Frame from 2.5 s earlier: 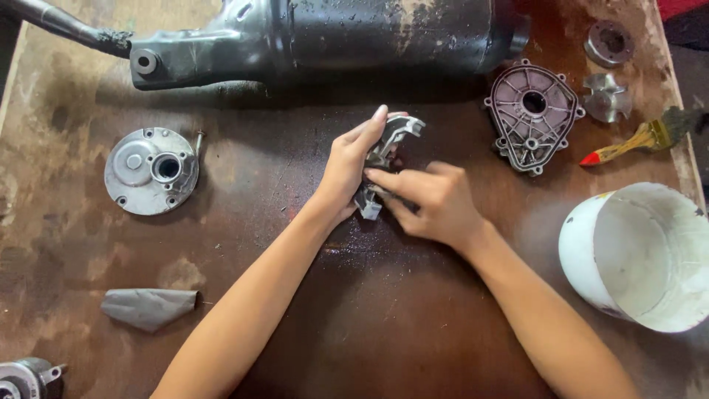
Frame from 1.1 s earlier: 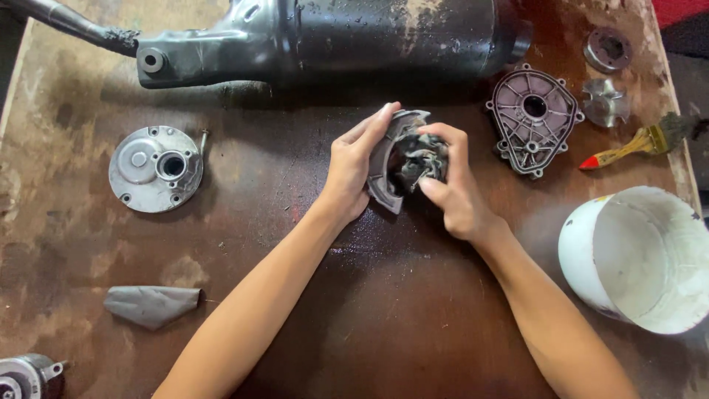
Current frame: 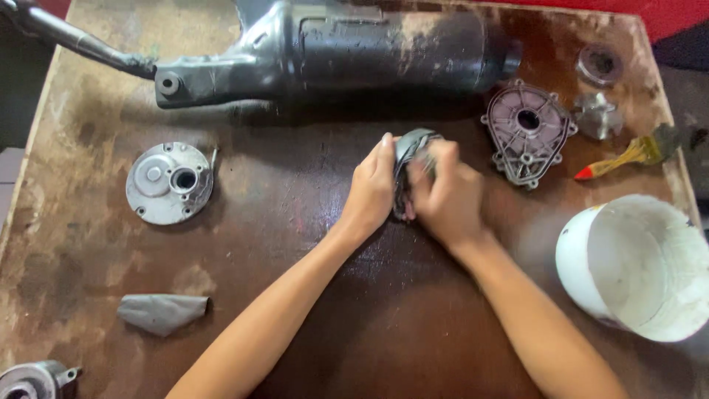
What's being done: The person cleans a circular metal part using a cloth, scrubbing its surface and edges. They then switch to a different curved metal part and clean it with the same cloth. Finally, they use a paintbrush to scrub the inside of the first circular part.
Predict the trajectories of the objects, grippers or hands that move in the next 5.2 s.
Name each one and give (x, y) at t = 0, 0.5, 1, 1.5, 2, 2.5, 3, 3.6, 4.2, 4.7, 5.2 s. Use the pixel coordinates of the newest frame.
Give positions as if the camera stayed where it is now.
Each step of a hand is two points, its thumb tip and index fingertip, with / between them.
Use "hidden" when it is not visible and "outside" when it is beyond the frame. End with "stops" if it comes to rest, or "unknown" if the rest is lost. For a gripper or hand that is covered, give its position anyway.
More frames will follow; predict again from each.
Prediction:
curved half-round metal part: (405, 164) (397, 163) (393, 157) (393, 157) (393, 155) (393, 158) (396, 154) stops
dirty crumpled cloth: (422, 162) (418, 156) (421, 150) (413, 161) (410, 172) (412, 164) (394, 186) (420, 160) (385, 176) (396, 184) (408, 159)
left hand: (386, 135)/(413, 140) (373, 141)/(399, 152) (363, 134)/(396, 148) (363, 134)/(393, 148) (365, 133)/(393, 149) (362, 135)/(390, 150) (368, 134)/(391, 153) (367, 137)/(393, 157) (366, 136)/(390, 153) (371, 138)/(390, 149) (368, 134)/(392, 145)
right hand: (424, 147)/(436, 144) (407, 155)/(415, 141) (403, 160)/(415, 138) (403, 160)/(412, 155) (393, 172)/(410, 167) (394, 172)/(409, 162) (385, 185)/(397, 175) (409, 157)/(416, 151) (403, 164)/(404, 152) (388, 184)/(407, 165) (410, 150)/(419, 159)

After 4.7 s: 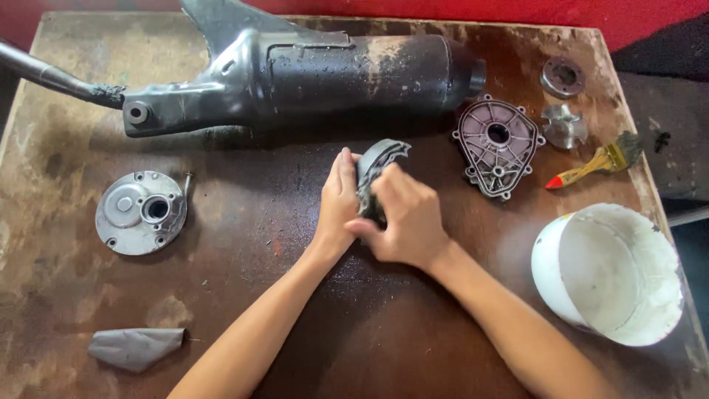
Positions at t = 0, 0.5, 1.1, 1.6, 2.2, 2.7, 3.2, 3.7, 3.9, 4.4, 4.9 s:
curved half-round metal part: (372, 168) (371, 167) (367, 173) (369, 176) (363, 171) (73, 241) (14, 282) (22, 289) stops
dirty crumpled cloth: (372, 199) (385, 173) (380, 179) (379, 184) (391, 185) (151, 203) (76, 257) (87, 256) stops
round silver metal cover: (142, 213) (142, 213) (142, 213) (142, 213) (142, 213) (142, 213) (142, 213) (142, 213) (146, 207) (242, 169) (455, 188)
left hand: (346, 154)/(367, 164) (343, 150)/(368, 160) (340, 150)/(363, 159) (341, 149)/(364, 164) (336, 146)/(368, 158) (76, 222)/(83, 206) (26, 270)/(23, 262) (7, 262)/outside (174, 237)/(148, 206) (239, 159)/(239, 175) (433, 144)/(467, 153)
right hand: (362, 202)/(380, 181) (384, 166)/(393, 174) (370, 190)/(380, 192) (371, 187)/(381, 191) (369, 182)/(377, 182) (118, 219)/(130, 209) (49, 285)/(35, 263) (141, 260)/(153, 254) (182, 220)/(194, 216) (463, 172)/(466, 164) (619, 180)/(594, 158)

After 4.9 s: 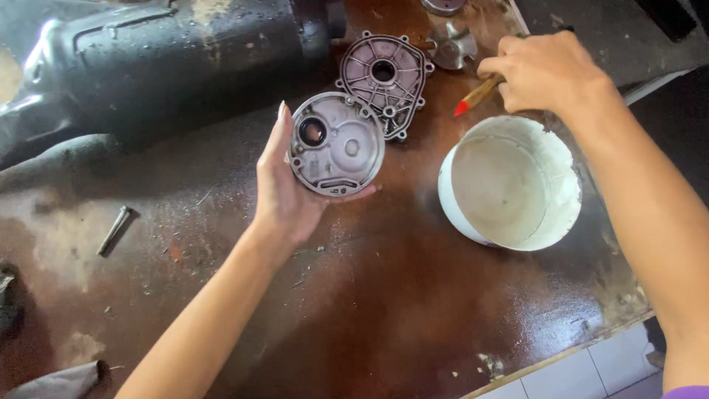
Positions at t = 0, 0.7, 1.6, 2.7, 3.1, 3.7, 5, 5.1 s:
round silver metal cover: (336, 144) (360, 137) (212, 152) (232, 161) (238, 161) (249, 166) (219, 158) (222, 165)
yellow paintbrush with red tip: (501, 75) (547, 157) (265, 159) (292, 173) (295, 163) (273, 163) (292, 195) (286, 203)
left hand: (277, 106)/(332, 105) (309, 120)/(366, 106) (140, 149)/(183, 119) (169, 147)/(198, 118) (176, 147)/(204, 115) (192, 147)/(221, 114) (151, 151)/(177, 125) (153, 156)/(179, 128)
right hand: (511, 91)/(485, 74) (506, 161)/(519, 160) (229, 170)/(226, 169) (274, 140)/(274, 137) (254, 160)/(257, 159) (246, 138)/(246, 133) (264, 153)/(265, 146) (243, 192)/(244, 186)

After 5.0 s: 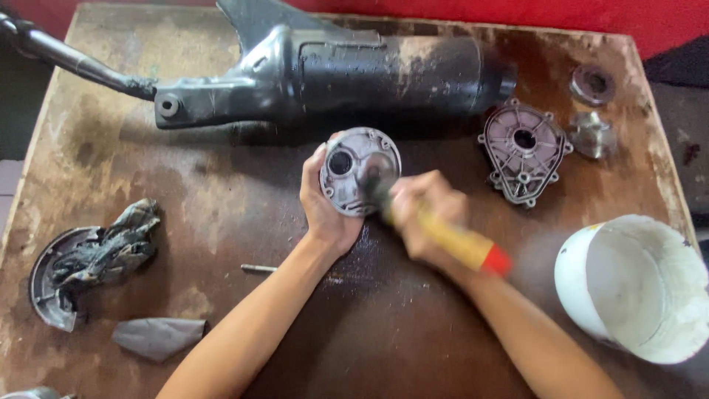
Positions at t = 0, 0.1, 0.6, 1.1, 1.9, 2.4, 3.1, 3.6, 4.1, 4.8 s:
round silver metal cover: (360, 172) (361, 178) (363, 179) (366, 181) (370, 183) (371, 182) (372, 179) (358, 173) (359, 177) (366, 182)
yellow paintbrush with red tip: (432, 227) (431, 234) (426, 232) (421, 237) (418, 241) (427, 224) (449, 192) (448, 195) (448, 196) (428, 220)
left hand: (319, 151)/(345, 135) (321, 155)/(347, 138) (325, 154)/(353, 139) (329, 153)/(359, 141) (337, 154)/(366, 144) (338, 156)/(366, 142) (337, 153)/(366, 139) (322, 151)/(348, 133) (324, 153)/(351, 136) (332, 155)/(360, 141)
right hand: (413, 182)/(413, 175) (388, 210)/(389, 205) (391, 201)/(394, 191) (394, 199)/(393, 190) (388, 205)/(400, 196) (404, 185)/(411, 180) (416, 170)/(419, 167) (412, 176)/(412, 177) (414, 177)/(417, 175) (385, 207)/(388, 193)

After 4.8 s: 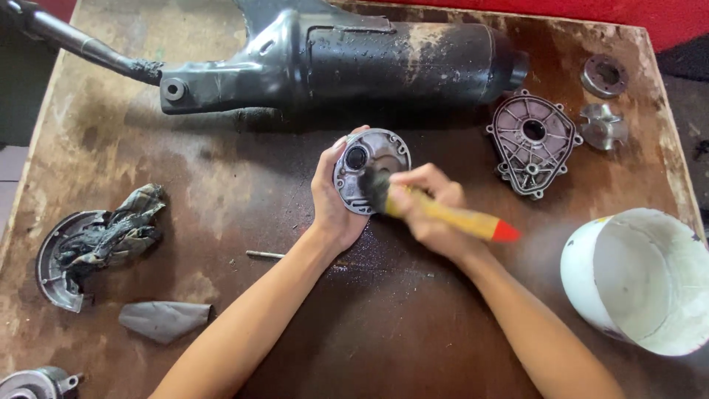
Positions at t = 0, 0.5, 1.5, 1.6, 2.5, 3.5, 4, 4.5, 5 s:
round silver metal cover: (372, 171) (374, 172) (377, 171) (374, 175) (382, 176) (388, 175) (372, 166) stops
yellow paintbrush with red tip: (434, 209) (429, 218) (450, 184) (434, 213) (446, 193) (453, 196) (441, 208) (439, 203) (440, 201)
left hand: (338, 142)/(368, 128) (340, 140)/(371, 126) (344, 137)/(375, 119) (342, 139)/(375, 119) (345, 136)/(388, 133) (359, 146)/(389, 114) (336, 135)/(371, 109) (335, 142)/(370, 113) (334, 142)/(370, 116)
right hand: (391, 196)/(395, 182) (398, 182)/(405, 169) (420, 159)/(419, 147) (396, 189)/(396, 170) (404, 179)/(402, 168) (408, 179)/(410, 167) (397, 195)/(400, 187) stops

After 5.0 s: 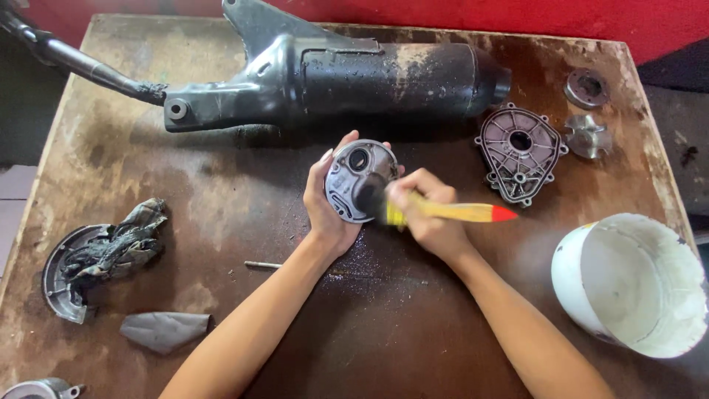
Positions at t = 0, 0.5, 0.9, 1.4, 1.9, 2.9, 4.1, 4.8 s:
yellow paintbrush with red tip: (430, 209) (428, 209) (444, 198) (444, 198) (440, 204) (428, 210) stops
right hand: (388, 202)/(387, 201) (389, 199)/(388, 199) (420, 174)/(417, 176) (409, 176)/(410, 177) (399, 188)/(400, 187) (385, 205)/(387, 201) (411, 176)/(412, 176) (387, 200)/(390, 199)

